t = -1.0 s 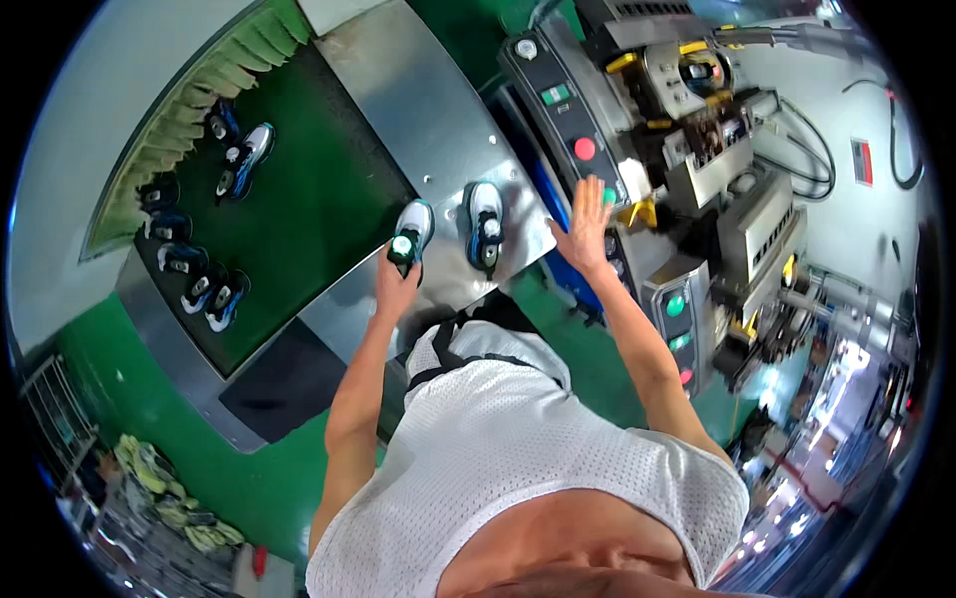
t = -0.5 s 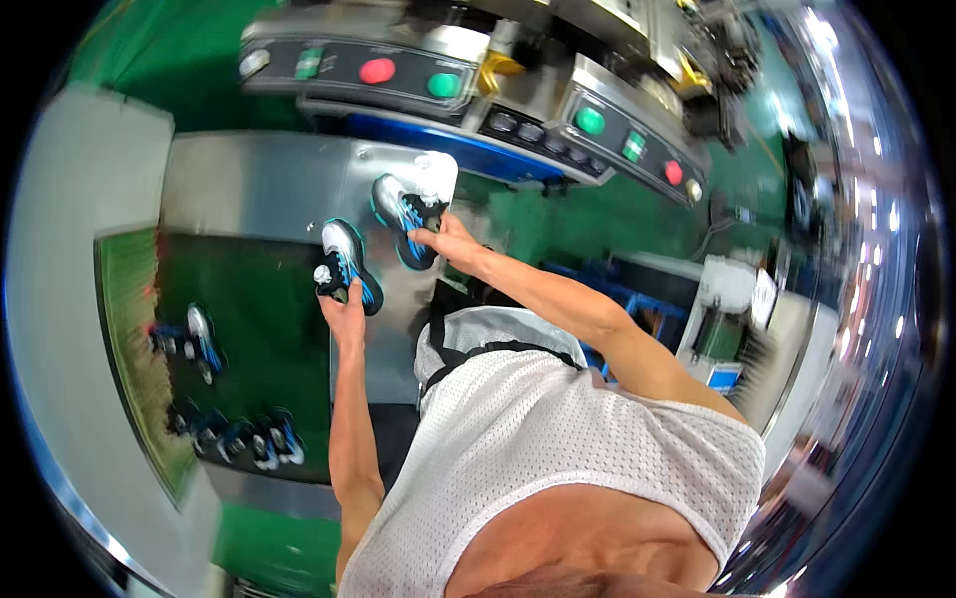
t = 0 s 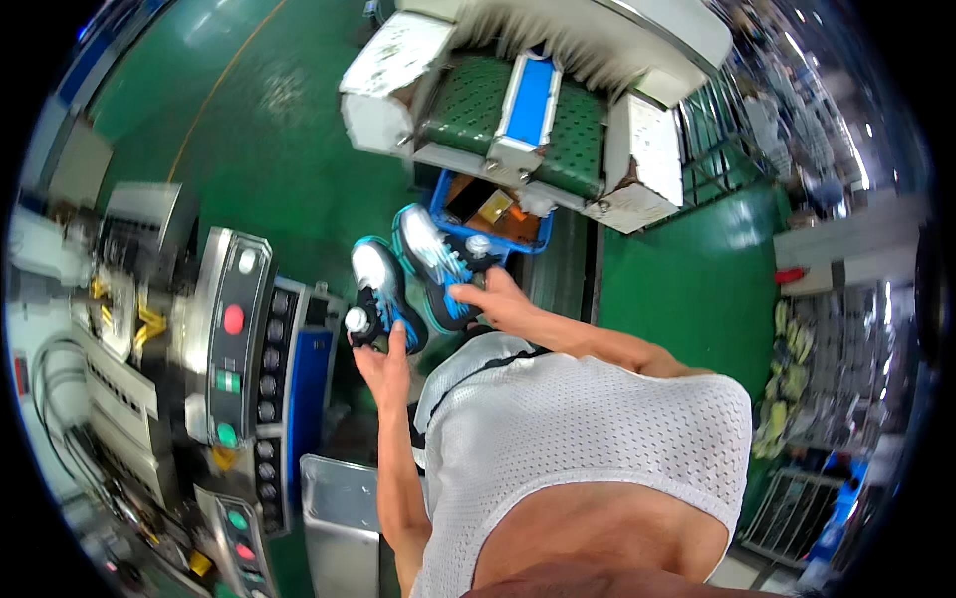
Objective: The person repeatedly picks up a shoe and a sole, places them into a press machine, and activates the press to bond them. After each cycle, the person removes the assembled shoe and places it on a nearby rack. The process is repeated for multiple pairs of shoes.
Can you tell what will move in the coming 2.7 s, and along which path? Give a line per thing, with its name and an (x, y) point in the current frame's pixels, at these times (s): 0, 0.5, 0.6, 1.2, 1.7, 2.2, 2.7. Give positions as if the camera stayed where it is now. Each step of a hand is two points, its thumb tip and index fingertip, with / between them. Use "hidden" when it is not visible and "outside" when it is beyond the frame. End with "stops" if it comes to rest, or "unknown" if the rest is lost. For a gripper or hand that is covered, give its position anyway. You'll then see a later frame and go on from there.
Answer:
black, white and blue sneaker: (384, 295) (490, 46) (497, 45) hidden hidden hidden hidden
black, white and blue sneaker: (439, 266) (590, 95) (591, 93) hidden hidden hidden hidden
black, white and blue sneaker: (537, 564) (537, 564) (537, 564) (537, 564) (537, 556) (509, 572) (364, 549)
left hand: (399, 324)/(372, 309) (497, 65)/(474, 49) (503, 67)/(479, 52) (467, 557)/(471, 559) (534, 553)/(557, 557) (503, 562)/(514, 573) (368, 546)/(370, 550)
right hand: (457, 289)/(453, 267) (581, 102)/(598, 102) (578, 97)/(601, 101) (384, 331)/(361, 315) (353, 323)/(345, 305) (347, 407)/(334, 395) (385, 515)/(349, 523)

